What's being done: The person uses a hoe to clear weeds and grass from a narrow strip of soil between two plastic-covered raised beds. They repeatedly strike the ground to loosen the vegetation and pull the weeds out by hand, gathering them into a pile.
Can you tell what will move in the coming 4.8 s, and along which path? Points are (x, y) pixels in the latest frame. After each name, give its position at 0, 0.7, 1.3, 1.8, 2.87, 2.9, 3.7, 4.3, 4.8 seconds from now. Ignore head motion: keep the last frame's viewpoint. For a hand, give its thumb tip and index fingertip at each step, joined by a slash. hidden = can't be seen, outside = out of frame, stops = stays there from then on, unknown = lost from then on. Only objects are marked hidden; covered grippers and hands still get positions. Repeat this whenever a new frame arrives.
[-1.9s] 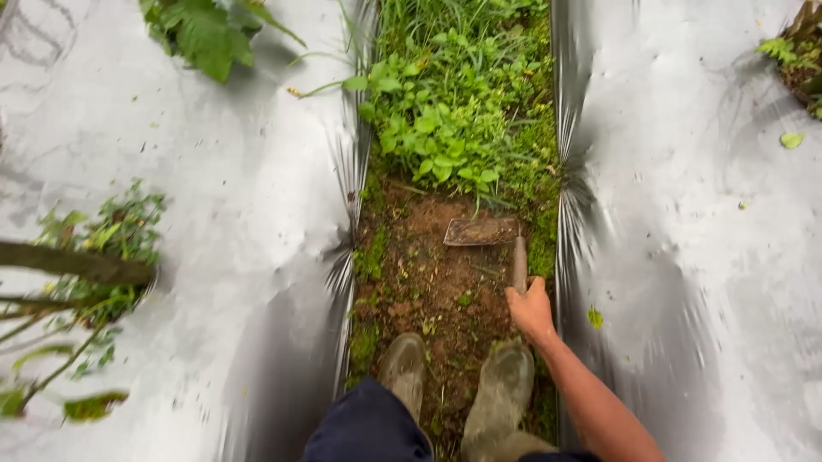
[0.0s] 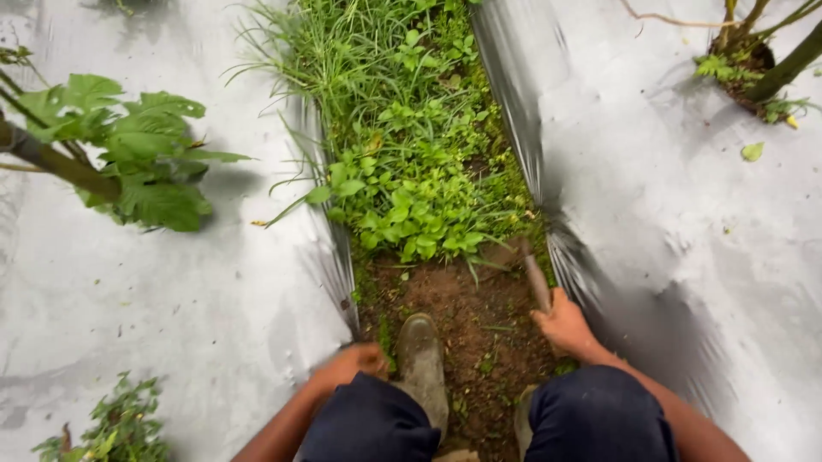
small hand hoe with wooden handle: (529, 261) (518, 223) (512, 213) (503, 230) (491, 220) (495, 215) (486, 236) (491, 212) (499, 222)
bunch of green weeds: (421, 239) (421, 239) (404, 235) stops
left hand: (390, 351)/(386, 362) (459, 285)/(473, 282) (426, 259)/(429, 257) (433, 255)/(473, 238) (432, 265)/(432, 266) (432, 265)/(432, 266) (430, 266)/(431, 266) (426, 269)/(428, 269) (419, 270)/(420, 271)
right hand: (533, 312)/(546, 305) (510, 270)/(523, 263) (492, 245)/(500, 247) (486, 260)/(493, 263) (485, 258)/(490, 254) (486, 254)/(492, 251) (484, 271)/(490, 268) (490, 255)/(496, 250) (487, 271)/(488, 269)

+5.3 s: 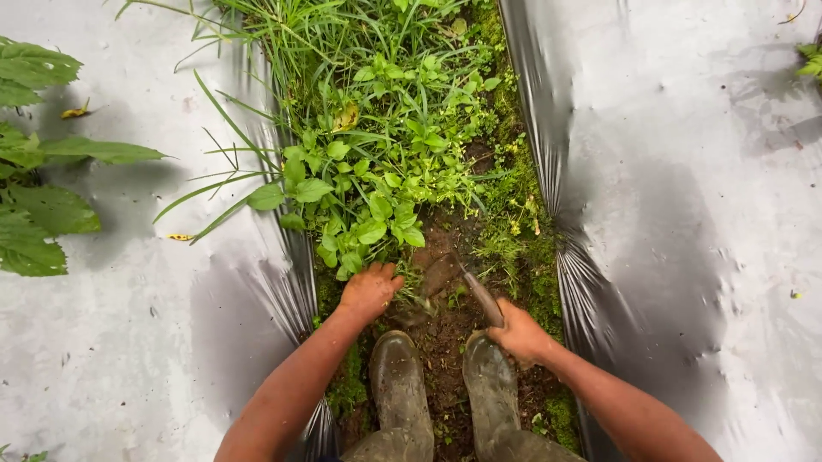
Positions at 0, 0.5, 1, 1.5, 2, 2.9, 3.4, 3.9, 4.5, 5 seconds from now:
small hand hoe with wooden handle: (467, 277) (471, 242) (451, 225) (462, 221) (440, 244) (478, 238) (493, 232) stops
bunch of green weeds: (383, 248) (375, 245) (366, 232) (363, 244) (365, 250) (377, 286) (374, 268) (384, 263) (400, 269) (430, 295)
left hand: (392, 282)/(392, 284) (387, 282)/(387, 281) (387, 260)/(390, 260) (382, 267)/(379, 259) (388, 279)/(387, 279) (375, 315)/(380, 313) (381, 308)/(382, 297) (395, 316)/(416, 272) (385, 274)/(391, 257) (420, 310)/(461, 267)
right hand: (491, 328)/(491, 316) (461, 293)/(468, 282) (442, 276)/(449, 269) (443, 264)/(450, 255) (447, 291)/(451, 280) (467, 289)/(471, 282) (480, 278)/(487, 272) stops

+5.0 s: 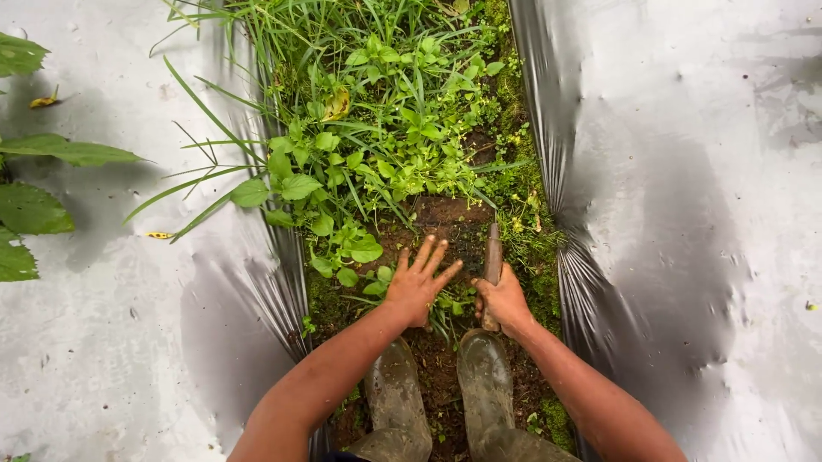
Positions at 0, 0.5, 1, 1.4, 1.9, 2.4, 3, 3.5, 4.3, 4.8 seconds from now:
small hand hoe with wooden handle: (493, 234) (493, 235) (473, 213) (432, 210) (436, 205) (416, 228) (412, 221) (418, 238) (476, 245) (554, 164)
bunch of green weeds: (424, 295) (396, 249) (365, 244) (345, 238) (349, 247) (346, 268) (341, 228) (363, 297) (375, 291) (413, 236)
left hand: (414, 310)/(458, 266) (393, 248)/(419, 228) (359, 264)/(366, 256) (350, 260)/(351, 259) (349, 267)/(347, 268) (354, 294)/(353, 299) (341, 248)/(341, 253) (365, 330)/(363, 334) (373, 319)/(371, 318) (406, 246)/(431, 225)
right hand: (476, 280)/(485, 272) (471, 280)/(479, 276) (447, 261)/(459, 258) (421, 264)/(431, 257) (420, 269)/(429, 262) (416, 281)/(423, 273) (406, 279)/(414, 270) (423, 293)/(430, 282) (461, 303)/(472, 295) (512, 219)/(528, 217)

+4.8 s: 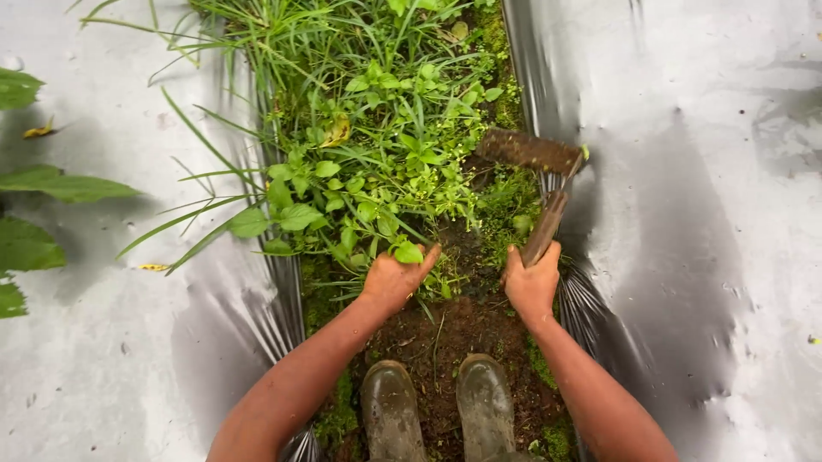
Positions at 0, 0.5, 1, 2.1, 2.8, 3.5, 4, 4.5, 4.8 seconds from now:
small hand hoe with wooden handle: (556, 195) (569, 182) (615, 200) (624, 239) (616, 242) (583, 243) (554, 250) (536, 256) (530, 235)
bunch of green weeds: (414, 263) (490, 241) (496, 242) (479, 263) (460, 261) (383, 266) (391, 291) (347, 270) (383, 268)
left hand: (406, 272)/(432, 252) (458, 257)/(495, 206) (486, 252)/(496, 246) (483, 281)/(491, 278) (453, 270)/(484, 240) (388, 274)/(390, 273) (386, 342)/(401, 294) (329, 256)/(335, 250) (380, 267)/(382, 266)
right hand: (514, 248)/(529, 246) (537, 242)/(552, 236) (569, 269)/(582, 271) (579, 304)/(590, 302) (569, 305)/(580, 304) (541, 304)/(550, 299) (516, 308)/(530, 303) (495, 305)/(508, 303) (489, 282)/(502, 286)

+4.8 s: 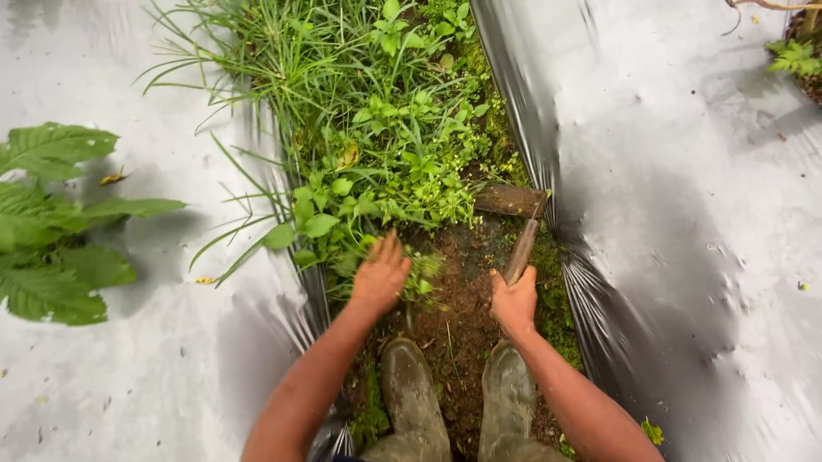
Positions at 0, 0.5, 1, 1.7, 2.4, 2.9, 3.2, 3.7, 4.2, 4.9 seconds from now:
small hand hoe with wooden handle: (528, 223) (499, 234) (509, 229) (478, 251) (473, 213) (477, 209) (458, 187) (468, 213) (468, 229) (491, 197)
bunch of green weeds: (398, 269) (419, 281) (418, 281) (414, 282) (403, 279) (402, 277) (401, 277) (404, 270) (401, 239) (394, 243)
left hand: (395, 269)/(397, 268) (419, 283)/(418, 279) (414, 288)/(415, 279) (405, 290)/(409, 275) (397, 287)/(396, 273) (398, 289)/(397, 275) (397, 289)/(396, 276) (400, 292)/(397, 280) (414, 261)/(436, 243) (393, 268)/(394, 261)
right hand: (495, 271)/(509, 274) (473, 278)/(482, 278) (477, 275)/(483, 275) (468, 304)/(477, 296) (454, 256)/(456, 259) (453, 249)/(453, 251) (442, 240)/(443, 244) (451, 259)/(457, 258) (449, 276)/(457, 270) (461, 242)/(469, 239)

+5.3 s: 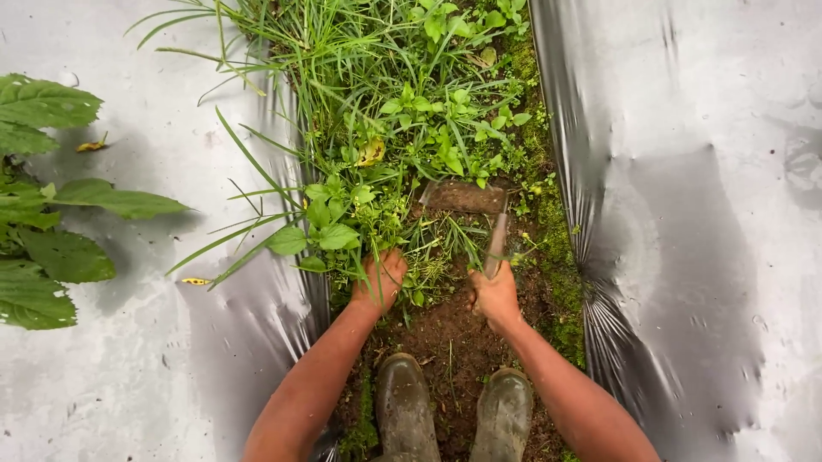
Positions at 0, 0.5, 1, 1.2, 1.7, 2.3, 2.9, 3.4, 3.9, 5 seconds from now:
small hand hoe with wooden handle: (498, 219) (543, 218) (496, 225) (532, 209) (480, 227) (507, 242) (513, 251) (491, 300) (513, 242) (431, 216)
bunch of green weeds: (401, 248) (398, 255) (397, 250) (397, 251) (399, 253) (399, 273) (403, 283) (403, 275) (387, 284) (364, 286)
left hand: (396, 273)/(399, 267) (386, 272)/(392, 269) (390, 278)/(397, 269) (388, 278)/(395, 273) (397, 281)/(395, 277) (387, 308)/(398, 296) (386, 309)/(399, 296) (390, 302)/(457, 285) (380, 307)/(381, 295) (373, 328)/(373, 307)
right hand: (474, 272)/(481, 263) (523, 278)/(531, 268) (478, 280)/(486, 272) (484, 263)/(493, 257) (467, 272)/(474, 260) (492, 305)/(500, 290) (492, 313)/(501, 303) (477, 361)/(490, 340) (481, 299)/(491, 294) (417, 271)/(426, 264)

